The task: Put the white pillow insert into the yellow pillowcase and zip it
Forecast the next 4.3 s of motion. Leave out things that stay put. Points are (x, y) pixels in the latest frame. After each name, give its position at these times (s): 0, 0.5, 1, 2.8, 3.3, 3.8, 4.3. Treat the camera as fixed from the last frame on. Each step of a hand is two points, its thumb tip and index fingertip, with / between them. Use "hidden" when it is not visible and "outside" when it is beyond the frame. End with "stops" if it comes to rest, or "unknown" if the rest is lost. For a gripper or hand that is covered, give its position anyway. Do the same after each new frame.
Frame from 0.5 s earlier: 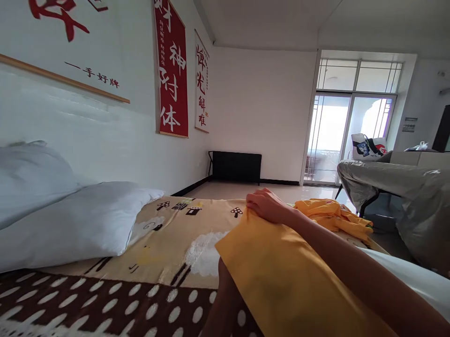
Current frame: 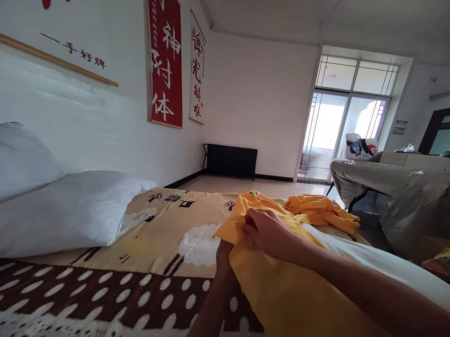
yellow pillowcase: (281, 276) (287, 275) (289, 277) (273, 262) (273, 270) (273, 271) (268, 267)
right hand: (245, 228)/(253, 232) (249, 223)/(257, 226) (246, 226)/(252, 229) (252, 195)/(256, 202) (232, 227)/(241, 231) stops

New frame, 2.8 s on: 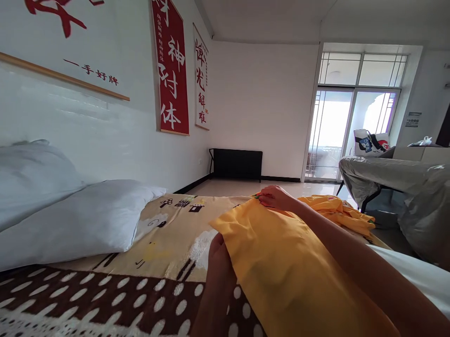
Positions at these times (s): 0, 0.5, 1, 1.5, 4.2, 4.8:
yellow pillowcase: (285, 267) (285, 276) (285, 276) (280, 272) (263, 277) (273, 259)
white pillow insert: (415, 279) (415, 279) (415, 279) (415, 279) (429, 303) (417, 292)
right hand: (260, 198)/(264, 205) (241, 231)/(250, 236) (243, 230)/(248, 234) (244, 231)/(248, 235) (287, 244)/(296, 245) (297, 235)/(299, 236)

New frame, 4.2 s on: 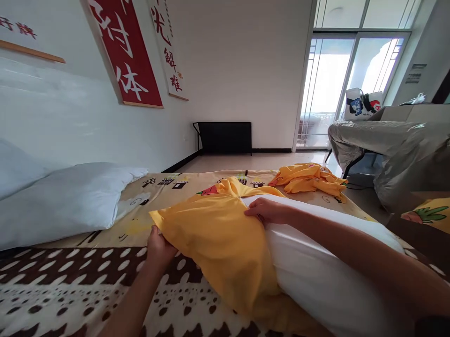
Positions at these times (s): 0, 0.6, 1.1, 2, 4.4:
yellow pillowcase: (225, 243) (232, 228) (231, 226) (223, 223) (217, 233)
white pillow insert: (327, 262) (332, 250) (331, 248) (316, 247) (300, 269)
left hand: (160, 224)/(175, 215) (267, 273)/(266, 297) (253, 262)/(247, 269) (259, 246)/(251, 264) outside
right hand: (244, 215)/(253, 215) (259, 205)/(261, 206) (254, 207)/(254, 211) (248, 218)/(245, 225) (239, 221)/(239, 223)

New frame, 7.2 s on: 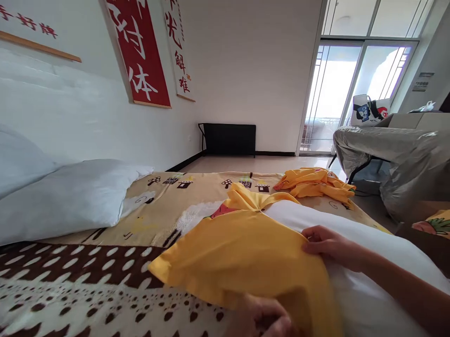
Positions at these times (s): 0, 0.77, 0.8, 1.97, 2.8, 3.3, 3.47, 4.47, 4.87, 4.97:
yellow pillowcase: (246, 253) (238, 246) (235, 242) (258, 213) (259, 214) (263, 220) (271, 214) (266, 227) (242, 234) (243, 234)
white pillow insert: (359, 262) (372, 274) (375, 265) (385, 263) (397, 258) (406, 254) (408, 256) (444, 266) (386, 238) (387, 239)
left hand: (291, 310)/(295, 331) (315, 240)/(301, 242) (320, 239)/(306, 240) (203, 197)/(196, 186) (245, 165)/(229, 173) (273, 162)/(261, 170) (258, 161)/(244, 169) (299, 174)/(283, 186) (293, 181)/(273, 193) (290, 178)/(271, 190)
right hand: (298, 247)/(302, 250) (321, 194)/(325, 194) (325, 187)/(329, 187) (279, 146)/(274, 144) (302, 174)/(321, 180) (295, 189)/(297, 191) (316, 165)/(333, 174) (334, 215)/(324, 188) (327, 171)/(320, 169) (329, 175)/(320, 171)

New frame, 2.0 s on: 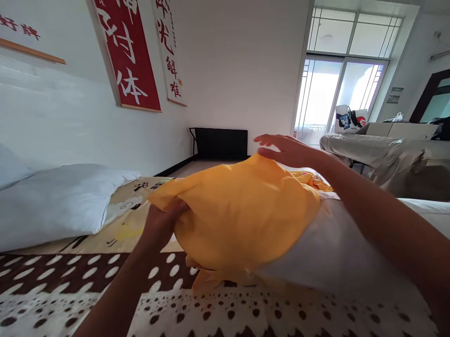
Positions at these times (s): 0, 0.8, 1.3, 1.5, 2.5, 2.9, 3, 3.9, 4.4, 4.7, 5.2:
yellow pillowcase: (243, 213) (243, 213) (247, 219) (254, 213) (248, 224) (228, 233) (229, 233) (215, 201) (240, 196) (245, 200) (242, 205)
white pillow insert: (345, 248) (350, 242) (363, 241) (362, 241) (381, 244) (352, 230) (353, 231) (354, 227) (353, 231) (359, 236) (357, 230)
left hand: (191, 199)/(185, 190) (230, 170)/(216, 177) (255, 166)/(245, 174) (242, 166)/(230, 173) (277, 176)/(265, 188) (272, 183)/(256, 194) (270, 180)/(254, 192) (287, 212)/(284, 210) (295, 209)/(290, 194) (281, 211)/(290, 203) (269, 251)/(277, 241)
right hand: (259, 153)/(257, 150) (281, 177)/(297, 182) (276, 190)/(279, 192) (294, 169)/(308, 176) (306, 211)/(297, 188) (305, 174)/(300, 172) (307, 177)/(300, 174) (304, 174)/(300, 171) (315, 174)/(306, 176) (329, 194)/(323, 199) (302, 204)/(289, 196)

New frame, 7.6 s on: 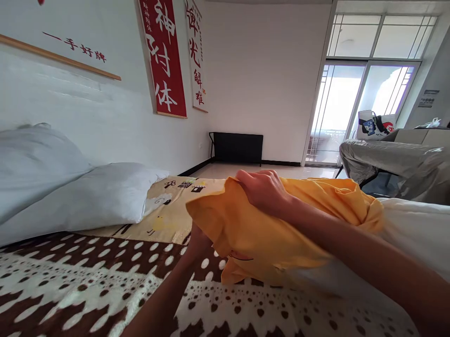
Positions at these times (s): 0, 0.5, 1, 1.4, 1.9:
right hand: (240, 182)/(242, 188) (238, 182)/(243, 190) (245, 193)/(249, 194) (251, 186)/(256, 195) (252, 178)/(253, 186)

